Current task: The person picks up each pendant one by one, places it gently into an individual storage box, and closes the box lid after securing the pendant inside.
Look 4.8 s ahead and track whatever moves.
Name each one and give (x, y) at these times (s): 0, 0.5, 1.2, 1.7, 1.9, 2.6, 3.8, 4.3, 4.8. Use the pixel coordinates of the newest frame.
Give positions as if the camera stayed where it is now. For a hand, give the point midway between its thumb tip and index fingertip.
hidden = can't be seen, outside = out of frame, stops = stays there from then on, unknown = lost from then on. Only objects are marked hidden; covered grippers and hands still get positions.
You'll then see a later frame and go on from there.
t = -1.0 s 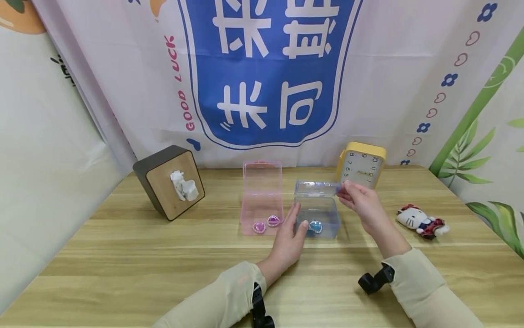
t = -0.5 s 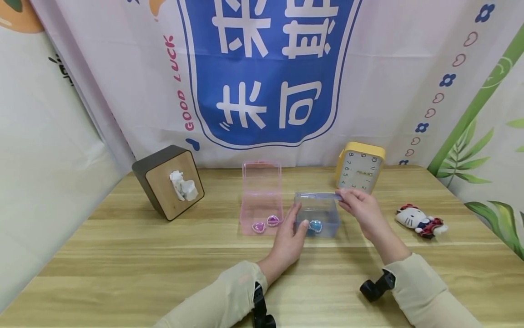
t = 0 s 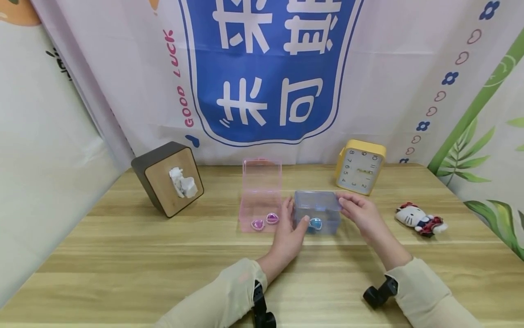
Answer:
left hand: (293, 205) (295, 205) (296, 209) (295, 206) (297, 205) (250, 203) (234, 207) stops
right hand: (331, 197) (330, 203) (328, 207) (329, 206) (332, 199) (302, 177) (271, 171) stops

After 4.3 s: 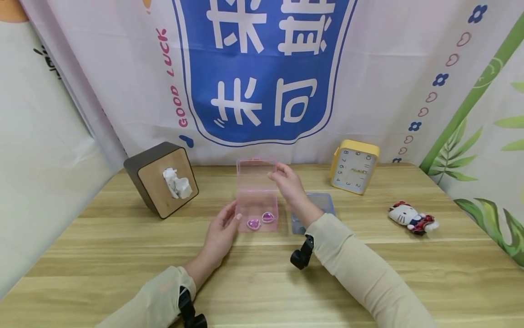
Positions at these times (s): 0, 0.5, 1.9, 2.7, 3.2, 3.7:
right hand: (265, 168) (265, 171) (263, 196) (265, 202) (264, 205) (263, 206)

